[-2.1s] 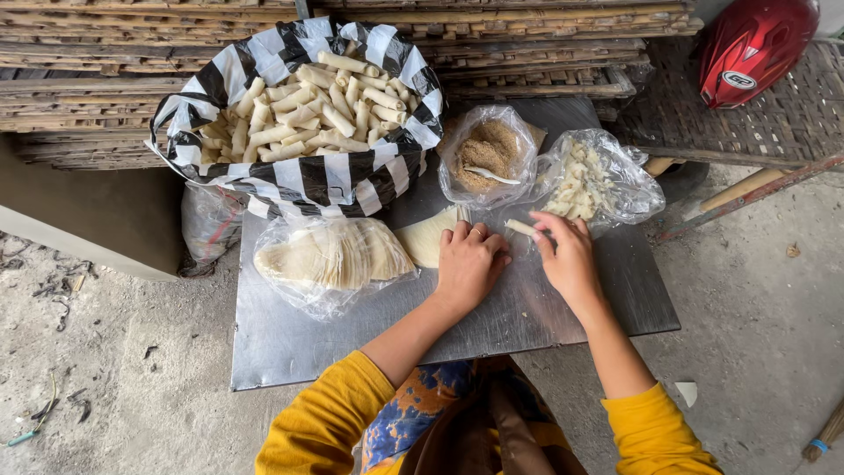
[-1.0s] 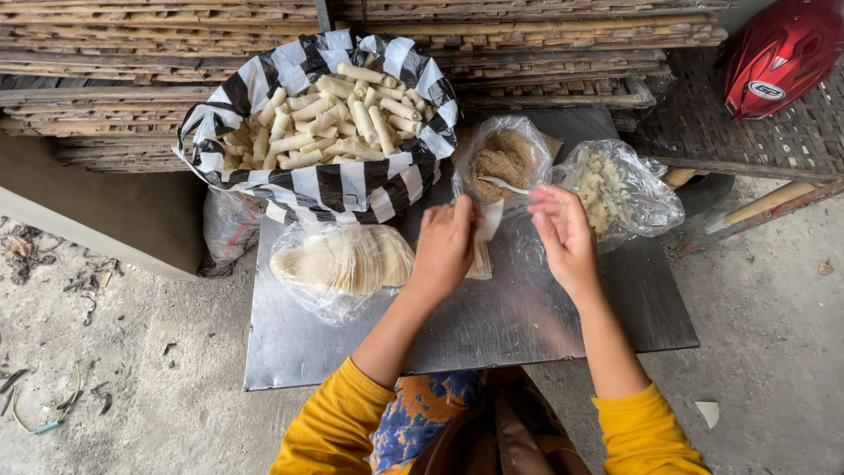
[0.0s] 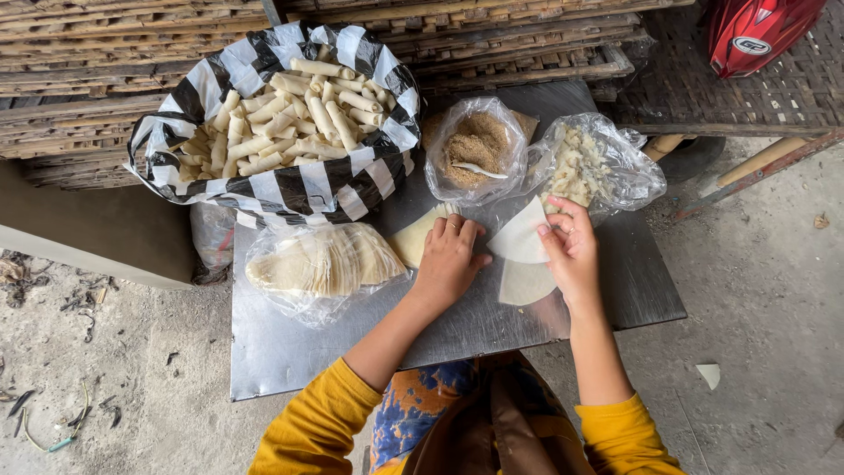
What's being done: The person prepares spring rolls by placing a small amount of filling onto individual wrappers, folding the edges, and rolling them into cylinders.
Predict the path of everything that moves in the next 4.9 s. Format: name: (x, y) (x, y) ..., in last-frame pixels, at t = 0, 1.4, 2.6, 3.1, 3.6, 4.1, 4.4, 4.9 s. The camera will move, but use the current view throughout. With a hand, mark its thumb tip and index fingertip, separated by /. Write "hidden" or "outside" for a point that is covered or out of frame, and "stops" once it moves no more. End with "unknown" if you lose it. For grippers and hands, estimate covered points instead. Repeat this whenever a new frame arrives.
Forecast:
triangular spring roll wrapper: (525, 282) (522, 237) (527, 239) (527, 239) (527, 239) (527, 239) (527, 239) (514, 249)
torn thin wrapper piece: (522, 235) (600, 275) (595, 273) (545, 285) (528, 276) (593, 270) (605, 254) (618, 249)
thin wrapper piece: hidden hidden hidden (539, 285) (522, 276) (514, 251) (514, 254) (505, 258)
left hand: (491, 259)/(480, 231) (503, 250)/(511, 211) (505, 256)/(508, 220) (541, 292)/(541, 262) (524, 276)/(530, 265) (501, 236)/(499, 229) (506, 242)/(512, 234) (478, 242)/(474, 233)
right hand: (537, 228)/(549, 198) (637, 263)/(643, 248) (627, 262)/(633, 247) (573, 267)/(576, 246) (539, 276)/(550, 254) (609, 270)/(617, 257) (600, 249)/(608, 231) (526, 259)/(534, 241)

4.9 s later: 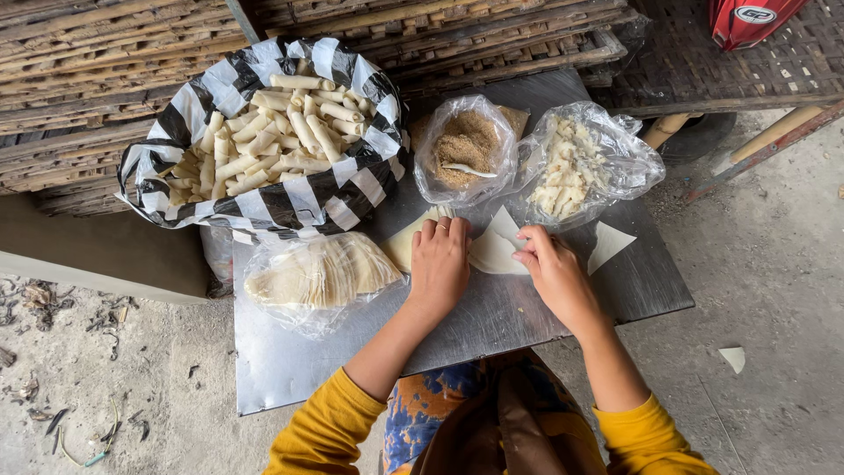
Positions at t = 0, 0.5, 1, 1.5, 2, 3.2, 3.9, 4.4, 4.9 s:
white plastic spoon: (468, 170) (468, 170) (468, 170) (468, 170) (468, 170) (468, 170) (469, 163) (506, 178) (527, 250)
left hand: (467, 240)/(463, 231) (487, 255)/(468, 242) (480, 254)/(473, 238) (480, 253)/(472, 239) (482, 252)/(474, 237) (482, 253)/(473, 238) (481, 255)/(472, 240) stops
right hand: (517, 255)/(524, 237) (522, 249)/(518, 236) (526, 236)/(532, 217) (579, 226)/(552, 193) (538, 232)/(511, 228) (557, 225)/(509, 210) (488, 155)/(492, 124) (541, 178)/(550, 147) (563, 260)/(571, 230)

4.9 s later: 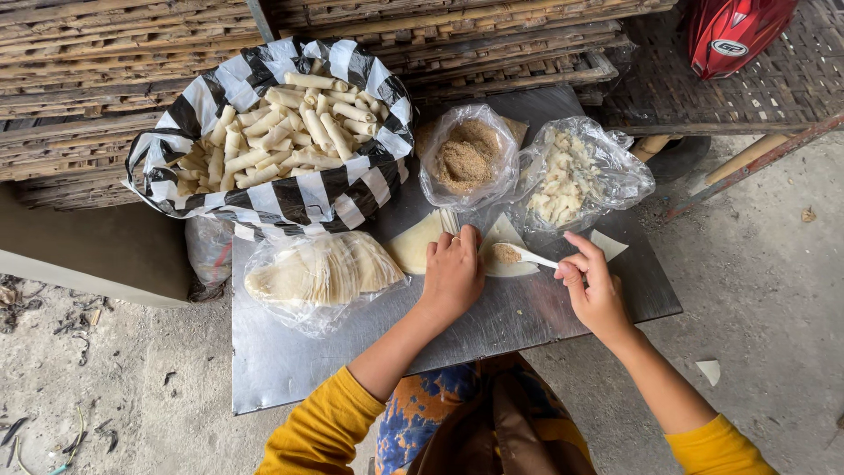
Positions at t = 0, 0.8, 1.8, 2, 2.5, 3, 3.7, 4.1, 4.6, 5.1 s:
white plastic spoon: (527, 256) (529, 258) (481, 173) stops
left hand: (476, 259)/(473, 241) (477, 255)/(473, 242) (484, 254)/(479, 243) (487, 260)/(482, 249) (482, 268)/(488, 265) (491, 266)/(486, 253) (487, 260)/(488, 254) (490, 264)/(486, 261) (491, 259)/(487, 255) (491, 247)/(487, 245)
right hand: (562, 266)/(569, 238) (567, 264)/(570, 235) (496, 207)/(519, 157) (524, 249)/(541, 223) (517, 254)/(527, 221) (506, 258)/(499, 225) (510, 266)/(509, 244) (504, 271)/(511, 248) (508, 264)/(509, 256) (518, 261)/(507, 244)

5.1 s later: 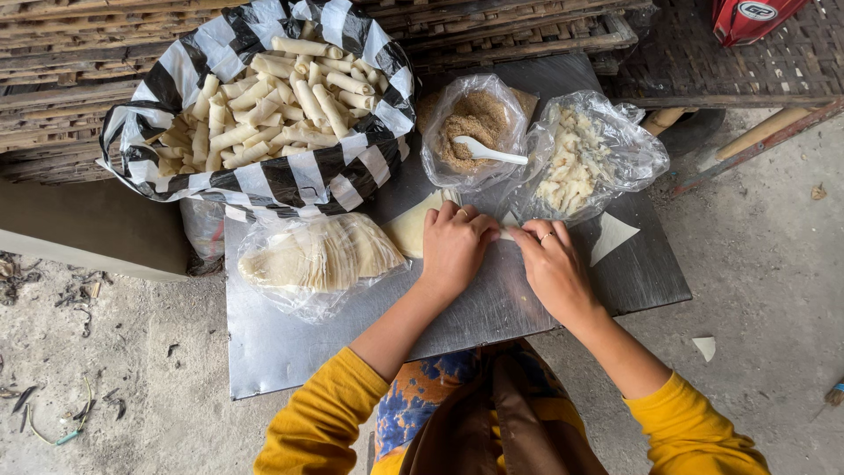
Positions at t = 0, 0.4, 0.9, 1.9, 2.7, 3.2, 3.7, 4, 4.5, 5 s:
triangular spring roll wrapper: (506, 231) (503, 219) (510, 211) (384, 62) (308, 49) stops
triangular spring roll wrapper: hidden hidden hidden hidden (486, 201) (512, 252) stops
left hand: (495, 231)/(491, 229) (480, 217)/(471, 207) (446, 258)/(436, 218) (444, 241)/(440, 236) (477, 221)/(473, 201) (490, 242)/(477, 227) (481, 245)/(474, 236) (480, 245)/(475, 235) (477, 247)/(478, 237) (478, 250)/(495, 231)
right hand: (524, 247)/(512, 229) (536, 242)/(517, 212) (522, 222)/(513, 202) (413, 115)/(415, 78) (512, 190)/(524, 156) (572, 171)/(577, 156) (578, 219)/(546, 190) (570, 220)/(543, 202) (539, 225)/(515, 218) (541, 242)/(517, 222)

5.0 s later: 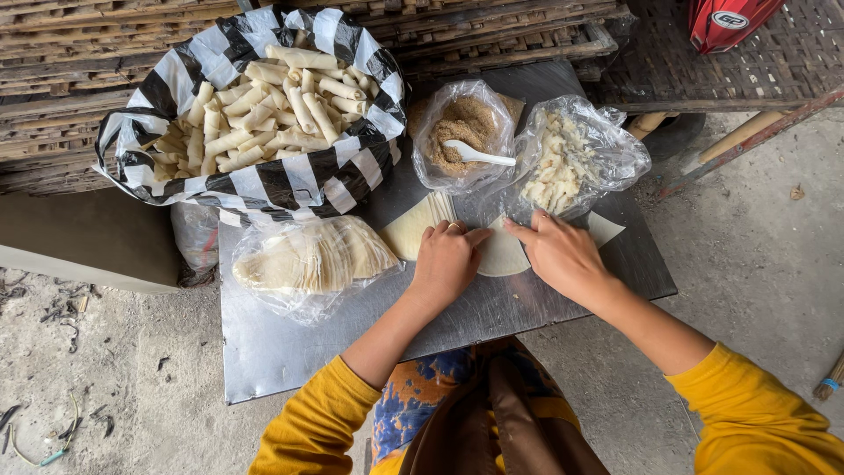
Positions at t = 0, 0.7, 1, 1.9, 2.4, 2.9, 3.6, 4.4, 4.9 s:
white plastic spoon: (477, 154) (477, 154) (477, 154) (477, 154) (477, 154) (477, 154) (473, 157) (526, 239) (518, 271)
left hand: (471, 250)/(488, 231) (472, 254)/(489, 234) (472, 255)/(489, 234) (471, 252)/(481, 227) (471, 252)/(478, 234) (474, 255)/(474, 239) (488, 256)/(479, 241) (479, 271)/(469, 247) (477, 275)/(470, 250)
right hand: (532, 241)/(508, 223) (532, 241)/(505, 220) (548, 239)/(521, 225) (544, 241)/(503, 223) (550, 251)/(509, 230) (547, 248)/(518, 248) (498, 170)/(496, 163) (563, 248)/(558, 241) (558, 290)/(555, 286)

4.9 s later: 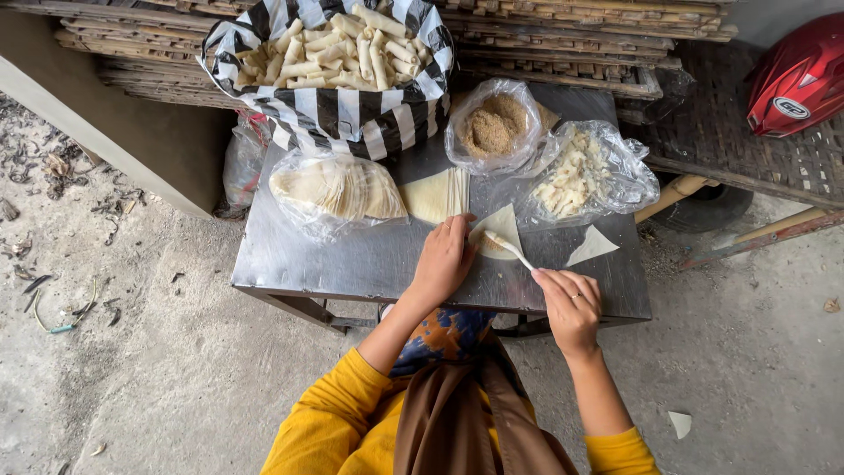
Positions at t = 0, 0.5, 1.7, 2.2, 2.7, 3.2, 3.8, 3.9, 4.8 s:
white plastic spoon: (512, 251) (521, 110) (512, 98) stops
triangular spring roll wrapper: (498, 235) (503, 225) (509, 213) (508, 211) (508, 213) (506, 213) (510, 203) (512, 196) outside
left hand: (474, 245)/(473, 218) (473, 242)/(478, 210) (497, 223)/(492, 217) (489, 223)/(492, 218) (495, 218)/(491, 213) (496, 222)/(495, 218) (478, 186)/(480, 172) (475, 179)/(477, 166) (425, 174)/(430, 167)
right hand: (543, 277)/(540, 270) (543, 145)/(544, 128) (507, 226)/(515, 212) (513, 233)/(513, 224) (507, 227)/(520, 227) (510, 226)/(514, 223) (533, 226)/(522, 189) (542, 215)/(524, 179) (430, 68)/(433, 41)

